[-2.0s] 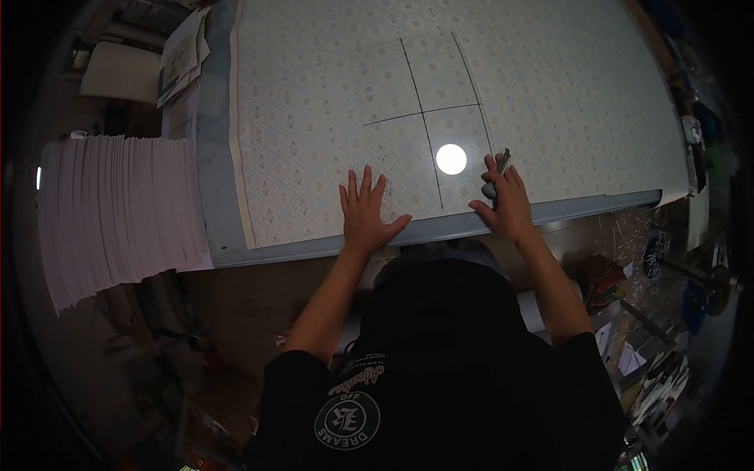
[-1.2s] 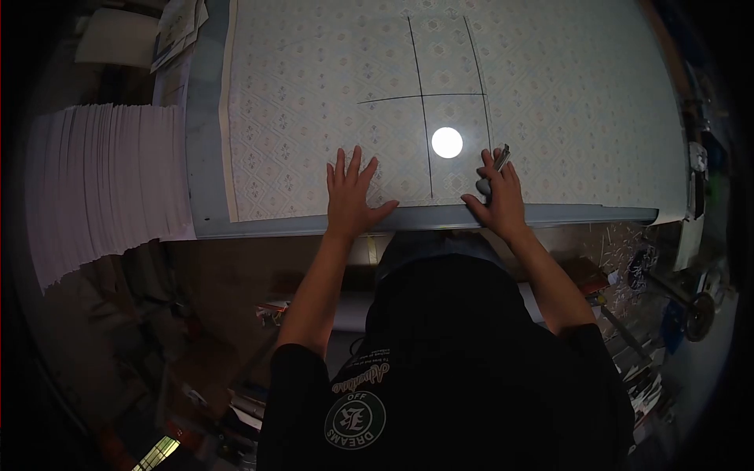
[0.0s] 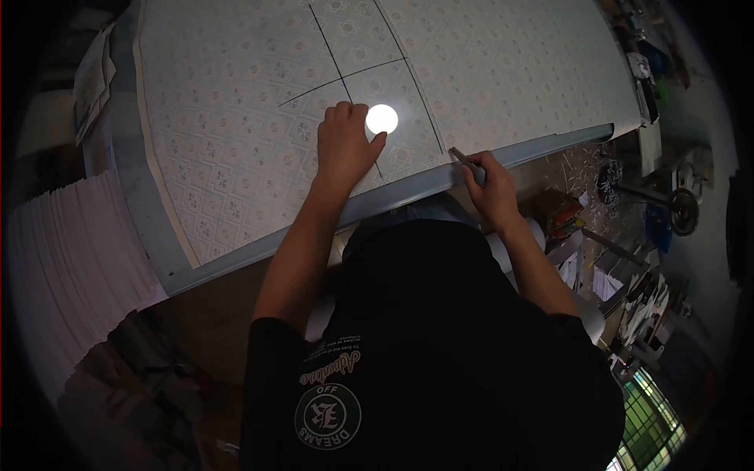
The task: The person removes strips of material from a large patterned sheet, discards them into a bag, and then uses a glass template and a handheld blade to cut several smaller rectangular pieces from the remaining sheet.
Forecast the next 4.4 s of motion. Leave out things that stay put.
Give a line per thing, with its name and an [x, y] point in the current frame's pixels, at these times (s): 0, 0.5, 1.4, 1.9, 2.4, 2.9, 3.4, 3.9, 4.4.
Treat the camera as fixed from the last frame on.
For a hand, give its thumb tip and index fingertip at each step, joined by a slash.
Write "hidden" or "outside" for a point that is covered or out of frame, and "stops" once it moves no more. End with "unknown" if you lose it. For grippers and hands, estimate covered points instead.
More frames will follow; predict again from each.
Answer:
grey utility knife: [467, 164] [464, 164] [435, 85] outside outside [278, 3] [257, 18] [404, 14] [453, 144]
left hand: [379, 137]/[363, 111] [408, 128]/[390, 74] [367, 68]/[347, 25] [365, 72]/[343, 19] [364, 74]/[347, 20] [364, 73]/[346, 20] [366, 76]/[347, 22] [360, 121]/[330, 99] [360, 164]/[311, 127]
right hand: [464, 168]/[469, 160] [460, 167]/[466, 160] [428, 88]/[436, 81] outside outside [285, 8]/[282, 1] [260, 24]/[258, 17] [398, 23]/[402, 14] [457, 151]/[447, 145]

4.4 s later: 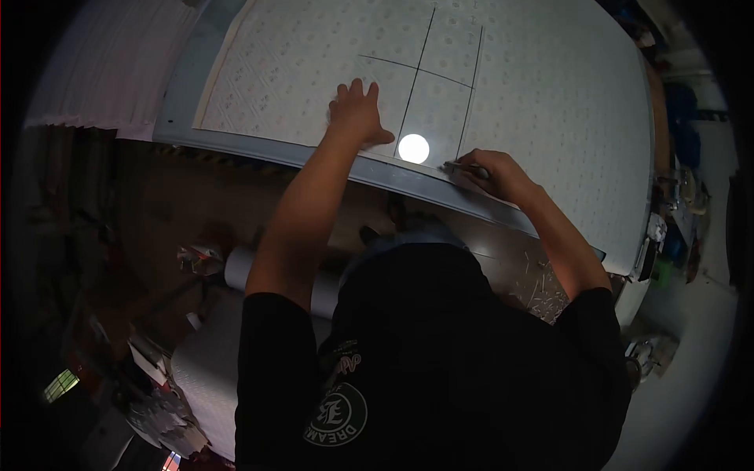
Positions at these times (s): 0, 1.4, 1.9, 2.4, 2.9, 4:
grey utility knife: [468, 168] [469, 175] [393, 159] [339, 145] [339, 147] [328, 155]
left hand: [386, 138]/[372, 87] [388, 137]/[370, 93] [381, 133]/[367, 89] [345, 123]/[374, 85] [347, 122]/[375, 84] [351, 115]/[373, 97]
right hand: [467, 176]/[463, 165] [471, 179]/[471, 176] [397, 160]/[397, 153] [343, 150]/[341, 140] [343, 150]/[343, 144] [324, 159]/[332, 154]

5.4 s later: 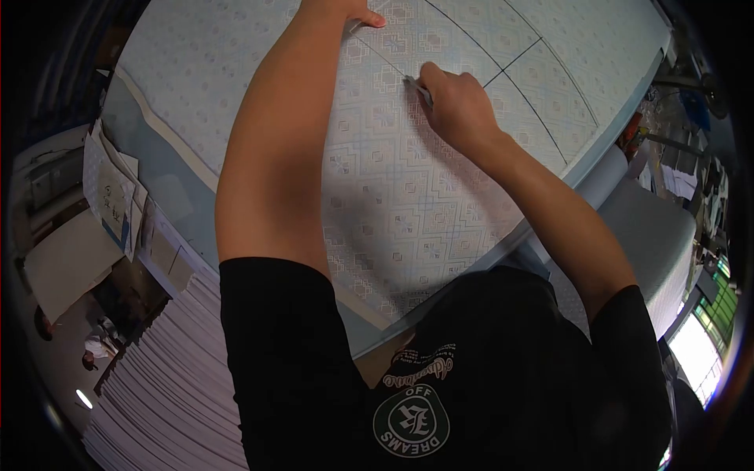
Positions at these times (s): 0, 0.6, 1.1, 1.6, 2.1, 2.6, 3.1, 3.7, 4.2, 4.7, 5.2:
glass template with black cross lines: [502, 71] [502, 71] [532, 86] [573, 30] [585, 1] [584, 0] [575, 3] [571, 6] [563, 15] [574, 14] [574, 15]
grey utility knife: [421, 88] [392, 45] [561, 138] [601, 70] [611, 33] [611, 33] [597, 41] [628, 53] [628, 57] stops
large patterned sheet: [397, 100] [397, 100] [397, 100] [397, 100] [443, 11] outside outside outside stops
left hand: [378, 13]/outside [370, 2]/outside [451, 125]/[418, 96] [400, 52]/[365, 34] [398, 19]/[351, 27] [447, 62]/[406, 58] [387, 240]/[341, 254] [609, 101]/[589, 75] unknown
right hand: [424, 88]/[425, 83] [385, 57]/[392, 37] [549, 149]/[558, 127] [594, 78]/[598, 59] [607, 41]/[609, 25] [607, 39]/[608, 24] [597, 54]/[595, 35] [634, 84]/[627, 61] stops

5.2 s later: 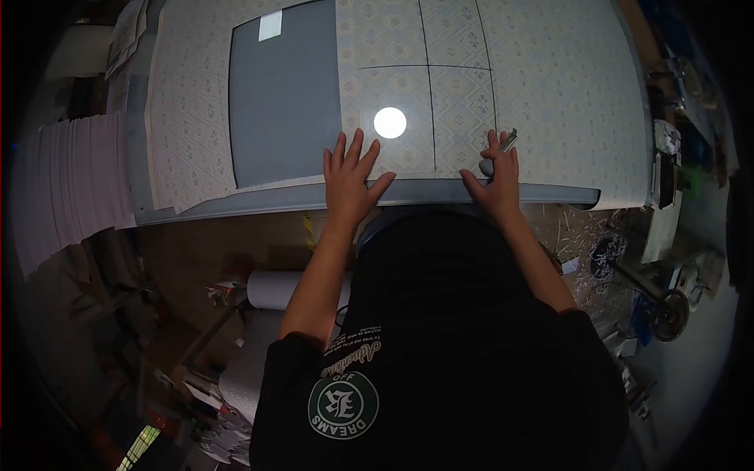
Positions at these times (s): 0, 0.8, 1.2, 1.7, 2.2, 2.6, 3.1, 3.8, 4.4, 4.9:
grey utility knife: [498, 151] [499, 153] [499, 152] [498, 153] [498, 153] [498, 153] hidden hidden [498, 152] [522, 165]

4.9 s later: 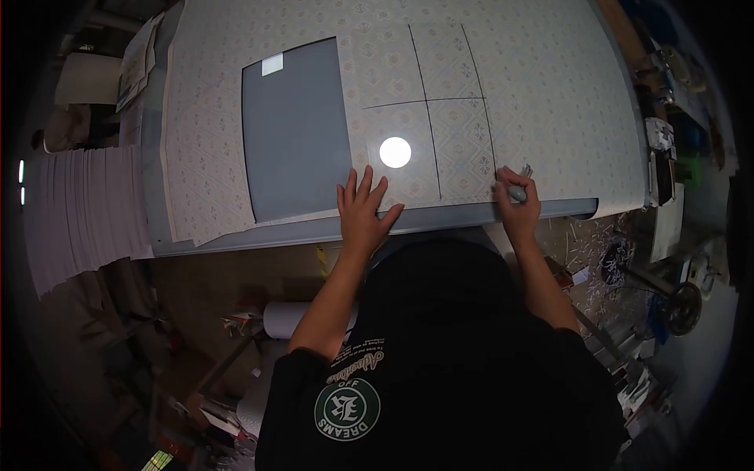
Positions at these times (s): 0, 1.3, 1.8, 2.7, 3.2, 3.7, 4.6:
grey utility knife: [520, 185] [516, 202] [516, 201] [510, 163] [500, 111] [473, 23] [455, 12]
left hand: [400, 208]/[385, 181] [430, 167]/[420, 145] [471, 148]/[466, 92] [468, 145]/[465, 92] [453, 109]/[442, 59] [453, 109]/[444, 56] [448, 107]/[444, 55]
right hand: [499, 186]/[513, 172] [512, 203]/[519, 199] [512, 205]/[519, 200] [506, 167]/[514, 163] [496, 114]/[503, 109] [469, 23]/[475, 18] [453, 20]/[453, 13]

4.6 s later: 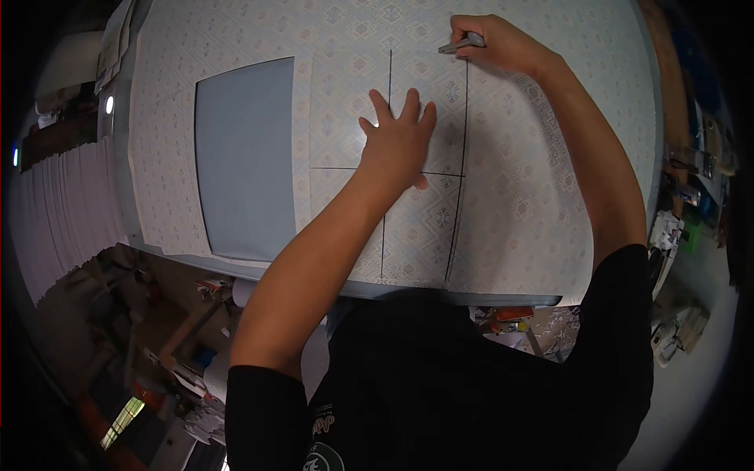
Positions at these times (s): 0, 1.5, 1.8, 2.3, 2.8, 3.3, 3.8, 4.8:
grey utility knife: [463, 44] [463, 292] [464, 293] [462, 299] [409, 287] [338, 282] [330, 283] [317, 291]
left hand: [414, 179]/[428, 106] [375, 255]/[352, 200] [377, 256]/[351, 195] [378, 252]/[349, 193] [376, 253]/[348, 204] [327, 241]/[346, 201] [329, 239]/[340, 205] [336, 237]/[358, 199]
right hand: [457, 53]/[459, 43] [462, 296]/[459, 291] [472, 295]/[462, 291] [465, 300]/[463, 295] [415, 287]/[412, 285] [343, 284]/[342, 279] [329, 285]/[324, 281] [315, 295]/[321, 294]

